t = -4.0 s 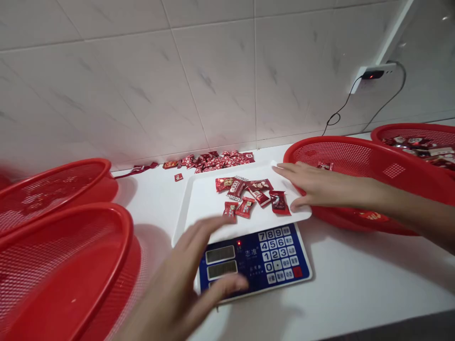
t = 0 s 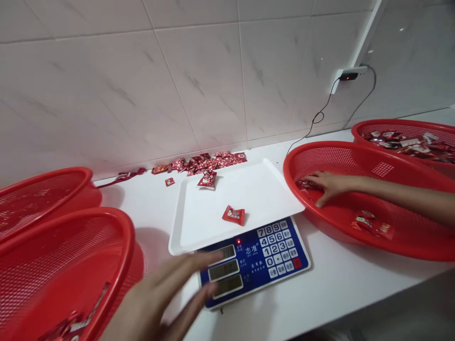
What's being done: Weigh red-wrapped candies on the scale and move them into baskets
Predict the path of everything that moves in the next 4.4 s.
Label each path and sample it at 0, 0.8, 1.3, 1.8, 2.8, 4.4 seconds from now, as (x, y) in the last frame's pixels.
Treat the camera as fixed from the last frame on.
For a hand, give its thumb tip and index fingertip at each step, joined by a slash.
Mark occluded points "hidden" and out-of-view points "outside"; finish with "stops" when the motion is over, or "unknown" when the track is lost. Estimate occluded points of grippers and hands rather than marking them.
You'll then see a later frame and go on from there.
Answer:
handful of red-wrapped candies: (308, 184) (278, 148) (255, 161) (252, 176) (237, 200) (237, 200)
right hand: (316, 207)/(301, 183) (280, 163)/(269, 153) (247, 174)/(239, 166) (251, 187)/(240, 181) unknown

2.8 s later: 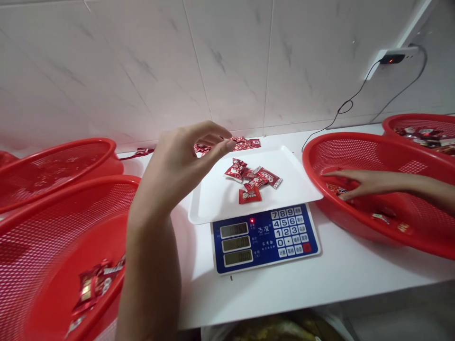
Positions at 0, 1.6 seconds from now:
left hand: (233, 141)/(235, 144) (244, 149)/(244, 150)

